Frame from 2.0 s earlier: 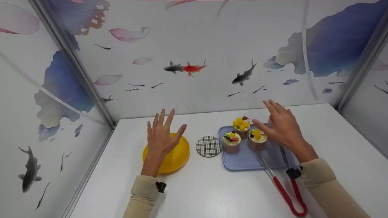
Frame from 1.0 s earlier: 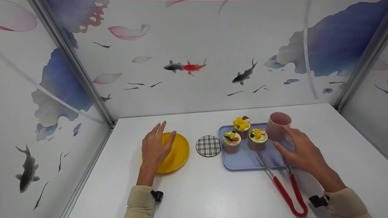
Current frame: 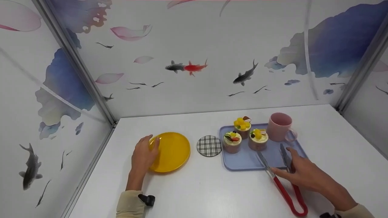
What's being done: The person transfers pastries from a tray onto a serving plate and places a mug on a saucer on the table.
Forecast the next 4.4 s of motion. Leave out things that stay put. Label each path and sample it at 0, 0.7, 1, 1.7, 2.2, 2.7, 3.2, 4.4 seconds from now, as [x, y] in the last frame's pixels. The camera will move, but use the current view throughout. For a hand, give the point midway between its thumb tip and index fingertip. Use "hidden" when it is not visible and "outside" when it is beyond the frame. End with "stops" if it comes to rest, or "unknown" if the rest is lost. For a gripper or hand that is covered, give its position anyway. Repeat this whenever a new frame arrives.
metal tongs with red handles: [284, 180] [284, 180] [286, 180] [288, 175] [288, 168] [284, 162] [277, 156] [263, 153]
left hand: [159, 138] [155, 146] stops
right hand: [282, 160] [285, 173] [285, 173] [285, 168] [286, 165] [283, 162] [279, 157] [269, 158]

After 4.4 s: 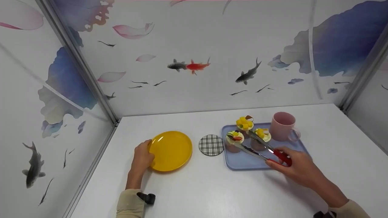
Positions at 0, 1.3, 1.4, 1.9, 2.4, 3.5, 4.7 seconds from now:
metal tongs with red handles: [266, 153] [258, 153] [257, 153] [256, 152] [255, 151] [255, 151] [246, 148]
cream pastry with red, green and yellow fruit: [235, 140] [235, 140] [235, 140] [235, 140] [235, 141] [235, 139] [228, 135]
right hand: [271, 158] [260, 156] [259, 156] [257, 155] [257, 157] [257, 154] [249, 153]

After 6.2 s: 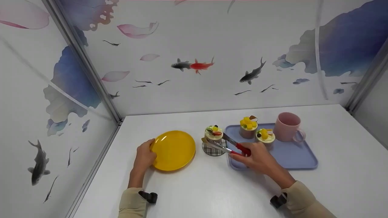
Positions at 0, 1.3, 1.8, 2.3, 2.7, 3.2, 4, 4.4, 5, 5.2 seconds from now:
metal tongs with red handles: [232, 148] [212, 149] [205, 150] [200, 151] [198, 151] [202, 155] [208, 155] [210, 152] [217, 148] [219, 148]
cream pastry with red, green and yellow fruit: [213, 136] [195, 138] [188, 139] [182, 141] [180, 145] [179, 147] [169, 144] stops
right hand: [236, 153] [216, 153] [210, 157] [205, 157] [203, 159] [208, 163] [213, 162] [215, 159] [221, 154] [224, 155]

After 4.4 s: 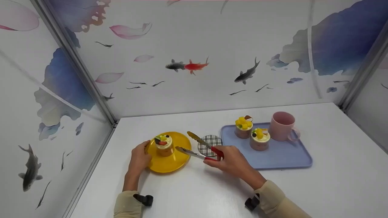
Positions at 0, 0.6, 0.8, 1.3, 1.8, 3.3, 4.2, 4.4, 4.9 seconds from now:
metal tongs with red handles: [206, 153] [212, 149] [215, 149] [219, 150] [226, 149] [259, 142] [272, 142] [274, 141] [277, 144]
right hand: [211, 159] [216, 154] [219, 155] [224, 155] [231, 156] [262, 148] [274, 146] [277, 145] [279, 150]

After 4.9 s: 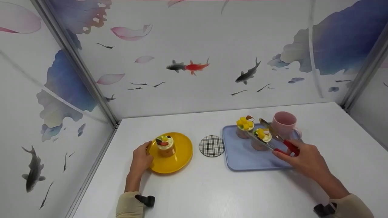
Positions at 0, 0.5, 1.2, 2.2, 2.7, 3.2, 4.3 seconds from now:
cream pastry with yellow fruit and blueberry: [261, 139] [261, 139] [261, 139] [259, 138] [259, 135] [260, 133] [254, 133]

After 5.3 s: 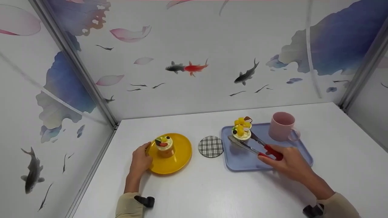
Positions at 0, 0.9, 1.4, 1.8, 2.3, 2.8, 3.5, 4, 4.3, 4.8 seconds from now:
metal tongs with red handles: [262, 149] [245, 151] [240, 151] [233, 151] [226, 152] [218, 154] [211, 156] [207, 158] [205, 158] [199, 159]
cream pastry with yellow fruit and blueberry: [241, 137] [225, 138] [219, 140] [212, 140] [205, 142] [198, 144] [191, 147] [187, 150] [185, 149] [179, 151]
right hand: [265, 156] [249, 154] [241, 155] [235, 156] [228, 157] [221, 159] [214, 161] [211, 165] [208, 165] [203, 167]

